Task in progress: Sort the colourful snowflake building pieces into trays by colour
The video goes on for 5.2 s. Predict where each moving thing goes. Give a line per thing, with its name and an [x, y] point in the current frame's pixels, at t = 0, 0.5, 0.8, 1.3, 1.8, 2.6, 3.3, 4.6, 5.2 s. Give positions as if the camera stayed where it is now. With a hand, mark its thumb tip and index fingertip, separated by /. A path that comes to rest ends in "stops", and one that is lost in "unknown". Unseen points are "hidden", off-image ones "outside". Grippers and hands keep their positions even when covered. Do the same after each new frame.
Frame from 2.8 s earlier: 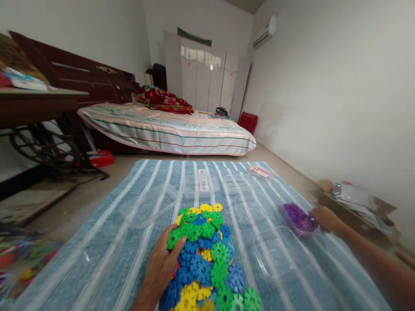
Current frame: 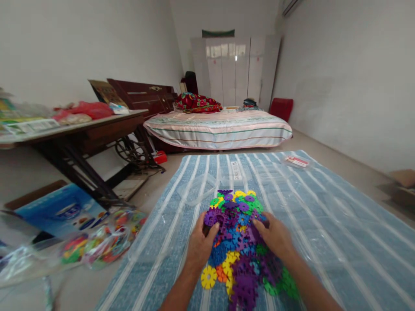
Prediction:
pile of colourful snowflake pieces: [238, 244] [236, 239] [235, 236] [232, 235] [228, 237] [231, 241] [239, 245] [233, 241] [232, 239]
left hand: [218, 225]/[209, 212] [234, 220]/[221, 206] [233, 212]/[222, 202] [216, 219]/[206, 206] [219, 216]/[206, 203] [230, 197]/[229, 192] [237, 208]/[228, 207] [245, 218]/[239, 220] [223, 266]/[213, 235]
right hand: [255, 220]/[261, 215] [243, 215]/[245, 209] [239, 215]/[241, 203] [222, 218]/[223, 207] [230, 197]/[236, 195] [231, 206]/[227, 203] outside/[265, 257] [235, 218]/[249, 192] [236, 214]/[243, 197]

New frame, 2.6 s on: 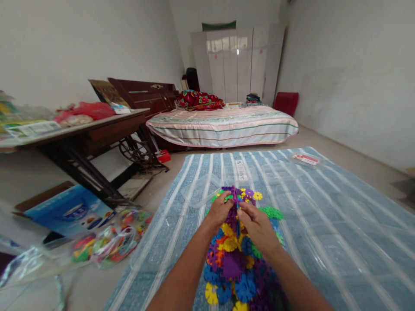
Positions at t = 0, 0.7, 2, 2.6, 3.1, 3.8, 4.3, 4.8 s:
pile of colourful snowflake pieces: [239, 246] [247, 249] [243, 249] [241, 246] [241, 250] [243, 243] [242, 250] [242, 253]
left hand: [236, 199]/[235, 194] [244, 211]/[234, 209] [254, 223]/[247, 224] [232, 276]/[219, 240] [223, 293]/[213, 250] [234, 253]/[221, 224] [244, 233]/[229, 204] [221, 234]/[221, 216]
right hand: [238, 211]/[234, 206] outside/[276, 264] [243, 223]/[257, 194] [244, 218]/[250, 198] [246, 206]/[254, 199] [230, 216]/[229, 214] [243, 212]/[243, 200] [229, 229]/[225, 218]

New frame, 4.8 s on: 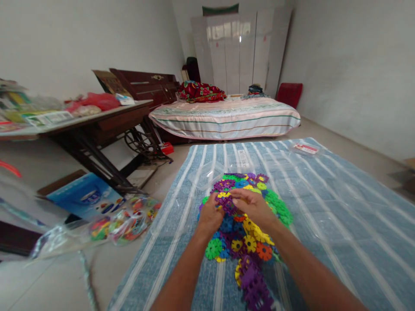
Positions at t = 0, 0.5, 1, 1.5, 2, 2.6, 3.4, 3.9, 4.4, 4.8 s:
pile of colourful snowflake pieces: [243, 223] [243, 219] [244, 221] [243, 226] [241, 220] [238, 219] [236, 215] [240, 221] [240, 224] [239, 228]
left hand: [225, 209]/[225, 195] [231, 232]/[217, 211] [244, 221]/[233, 199] [229, 201]/[224, 194] [241, 196]/[234, 187] [225, 199]/[222, 193] unknown
right hand: [233, 201]/[229, 194] [265, 212]/[271, 201] [244, 200]/[246, 188] [279, 240]/[279, 221] [257, 234]/[260, 207] [246, 185]/[245, 177] [232, 198]/[234, 204] [260, 191]/[263, 188] [246, 193]/[244, 186] [240, 202]/[234, 189]

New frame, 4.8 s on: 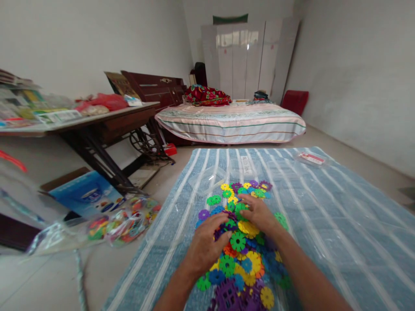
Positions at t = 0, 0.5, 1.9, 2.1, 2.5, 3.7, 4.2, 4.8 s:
pile of colourful snowflake pieces: [240, 242] [239, 242] [242, 243] [242, 241] [244, 243] [244, 224] [241, 220] [240, 218]
left hand: [228, 234]/[230, 222] [223, 281]/[206, 247] [243, 248]/[232, 217] [248, 236]/[237, 206] [255, 217]/[251, 191] [237, 239]/[235, 215] [235, 236]/[225, 211] [234, 260]/[225, 232]
right hand: [241, 213]/[236, 198] [270, 241]/[263, 220] [266, 273]/[261, 236] [260, 265]/[252, 232] [242, 254]/[236, 229] [252, 244]/[248, 225] [272, 235]/[270, 222] [263, 246]/[265, 229]

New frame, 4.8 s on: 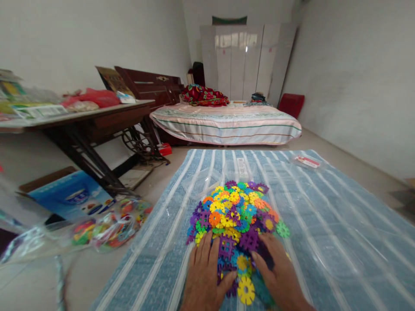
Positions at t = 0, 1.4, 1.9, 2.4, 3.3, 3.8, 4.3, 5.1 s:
purple building piece: hidden hidden [248, 247] [290, 219] [343, 206] stops
left hand: [228, 270]/[218, 239] [220, 208]/[219, 207] [210, 205]/[211, 207] stops
right hand: [258, 254]/[261, 236] [269, 239]/[262, 233] [250, 262]/[249, 245] [301, 233]/[304, 237] [348, 216]/[348, 221] [343, 225]/[338, 209] [328, 230]/[312, 225] [294, 183]/[285, 174]

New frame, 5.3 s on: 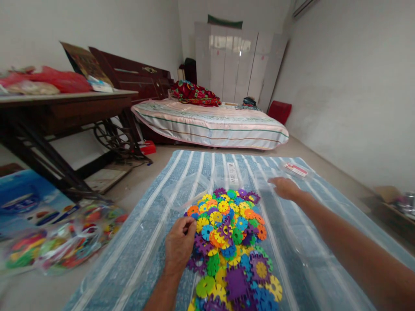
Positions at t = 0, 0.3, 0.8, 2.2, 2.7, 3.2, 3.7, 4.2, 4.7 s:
clear plastic tray: [278, 195] [278, 196] [278, 195] [282, 196] [284, 199] [286, 198] [291, 202] stops
right hand: [278, 188]/[269, 183] [295, 206]/[287, 210] [267, 194]/[262, 191] [276, 176]/[275, 176] [267, 187]/[267, 188] [271, 186]/[277, 187] [272, 217]/[270, 209] outside outside/[280, 310]

